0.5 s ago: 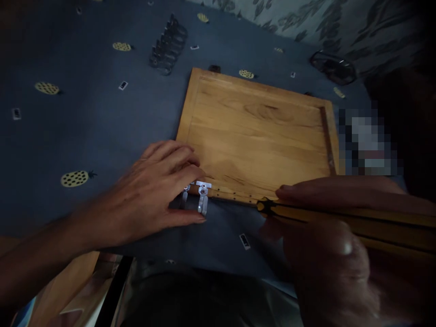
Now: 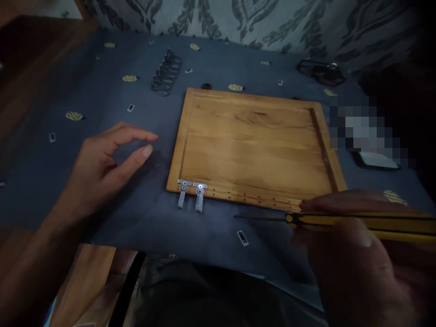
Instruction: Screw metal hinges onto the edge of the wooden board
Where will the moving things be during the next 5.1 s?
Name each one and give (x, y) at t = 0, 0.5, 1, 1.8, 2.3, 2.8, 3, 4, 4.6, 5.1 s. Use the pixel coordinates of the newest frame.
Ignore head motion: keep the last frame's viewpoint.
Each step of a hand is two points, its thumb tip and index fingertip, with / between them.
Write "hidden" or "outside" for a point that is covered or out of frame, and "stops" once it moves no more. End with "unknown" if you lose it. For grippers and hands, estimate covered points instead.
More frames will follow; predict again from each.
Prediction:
yellow and black screwdriver: (330, 223) (342, 226) (266, 166) (249, 169) (285, 169) (232, 171) (233, 172) (231, 166) (215, 176) (190, 166)
left hand: (152, 149)/(158, 142) (169, 184)/(177, 174) (179, 221)/(188, 179) (179, 210)/(184, 171) (188, 212)/(190, 172) (190, 213)/(191, 170) (189, 211)/(190, 170) (191, 213)/(192, 171) (191, 211)/(191, 172) (188, 213)/(194, 177)
right hand: (311, 203)/(308, 208) (337, 221)/(338, 208) (271, 164)/(266, 158) (258, 174)/(254, 167) (281, 170)/(268, 165) (228, 171)/(222, 165) (223, 174)/(218, 166) (212, 175)/(213, 160) (194, 183)/(194, 172) (207, 179)/(184, 142)

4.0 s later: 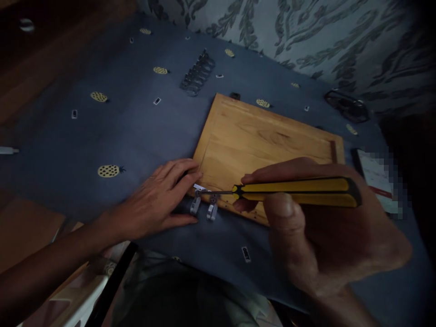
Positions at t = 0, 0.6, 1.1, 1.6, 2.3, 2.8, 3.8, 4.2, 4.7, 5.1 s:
yellow and black screwdriver: (276, 192) (257, 197) (246, 187) (241, 186) (248, 198) (256, 191) (264, 185) stops
left hand: (199, 217)/(209, 177) (198, 215)/(208, 178) (198, 218)/(210, 184) (196, 213)/(205, 188) (198, 212)/(207, 188) (191, 213)/(201, 185) outside/(221, 303) outside outside (189, 72)/(182, 64)
right hand: (248, 194)/(256, 180) (228, 197)/(237, 189) (253, 200)/(240, 159) (237, 195)/(232, 170) (232, 200)/(232, 182) unknown

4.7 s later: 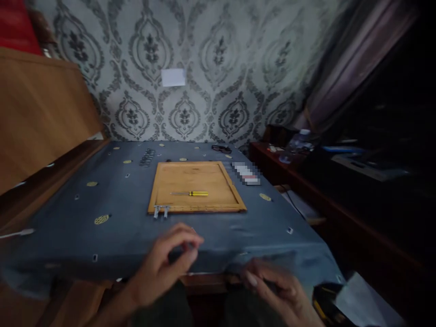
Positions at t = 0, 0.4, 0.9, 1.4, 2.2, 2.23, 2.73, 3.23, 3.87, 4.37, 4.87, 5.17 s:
silver metal hinge: (144, 164) (144, 164) (144, 164) (144, 166) (141, 171) (141, 171) (144, 177) (135, 176) (136, 178) (139, 177) (166, 168) (184, 177)
left hand: (193, 246)/(200, 244) (143, 160)/(140, 157) (143, 165)/(140, 162) (143, 169)/(141, 164) (141, 175)/(138, 170) (141, 175)/(138, 170) (146, 181)/(144, 178) (139, 178)/(142, 176) (145, 180)/(143, 178) (146, 179)/(146, 175) (149, 168)/(147, 165) (147, 177)/(146, 174)
right hand: (245, 268)/(254, 294) (254, 200)/(253, 205) (249, 204)/(254, 217) (248, 205)/(253, 217) (250, 202)/(254, 215) (250, 202)/(254, 215) (149, 176)/(152, 172) (142, 179)/(144, 177) (142, 181)/(145, 179) (143, 178)/(146, 176) (173, 165)/(174, 164) (192, 176)/(192, 177)

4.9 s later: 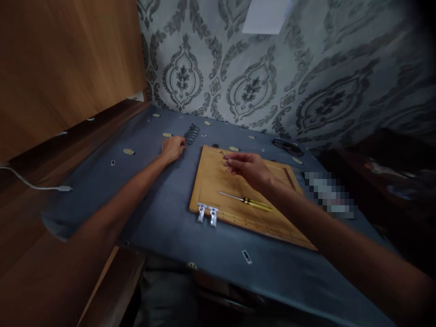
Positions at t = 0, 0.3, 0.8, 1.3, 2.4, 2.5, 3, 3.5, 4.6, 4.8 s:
silver metal hinge: (225, 158) (251, 176) (298, 268) hidden (242, 245) (241, 231) (231, 221) (228, 220) (224, 224) (224, 224)
left hand: (189, 147)/(186, 142) (186, 158)/(184, 153) (264, 242)/(267, 232) unknown
right hand: (226, 153)/(224, 151) (253, 177)/(250, 176) (307, 288)/(289, 269) unknown

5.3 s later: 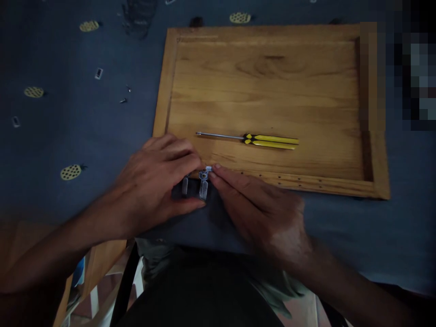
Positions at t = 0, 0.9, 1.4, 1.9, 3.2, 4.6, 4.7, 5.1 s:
small metal screw: (129, 90) (129, 90) (129, 90) (129, 90) (129, 90) (140, 93) (138, 91) (151, 85)
left hand: (202, 190)/(198, 178) (202, 198)/(206, 163) (204, 199)/(196, 174) (204, 195)/(196, 175) (205, 191)/(200, 170) (212, 198)/(202, 172) (214, 197)/(202, 171) (206, 188)/(201, 170)
right hand: (224, 190)/(209, 180) (228, 188)/(205, 184) (234, 188)/(207, 183) (234, 187)/(208, 180) (228, 188)/(209, 183) (135, 95)/(137, 83) (134, 97)/(136, 86) (141, 86)/(150, 89)

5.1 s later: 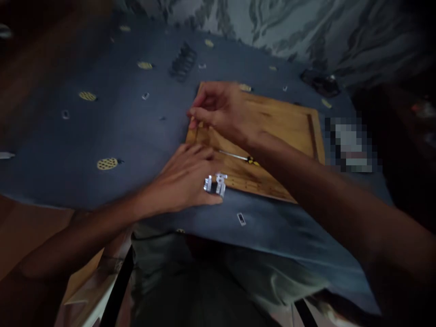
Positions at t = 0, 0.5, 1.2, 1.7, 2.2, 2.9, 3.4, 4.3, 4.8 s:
silver metal hinge: (221, 183) (218, 187) (222, 189) (223, 191) (223, 194) (223, 193) (223, 193) (221, 189) (220, 189)
small metal screw: (189, 114) (254, 182) (229, 176) (223, 179) (221, 179) (220, 178) (219, 177) (222, 180) (222, 180)
left hand: (217, 195)/(215, 180) (217, 197)/(212, 182) (226, 192)/(216, 185) (221, 193)/(214, 187) (219, 201)/(213, 187) (220, 203)/(215, 187) (219, 198)/(215, 185) (218, 194)/(212, 184) (216, 196)/(212, 184)
right hand: (181, 112)/(185, 115) (239, 189)/(248, 187) (230, 184)/(232, 184) (225, 183)/(224, 189) (224, 184)/(223, 184) (220, 184)/(227, 187) (213, 184)/(229, 183) (226, 187)/(217, 189) (224, 189)/(214, 188)

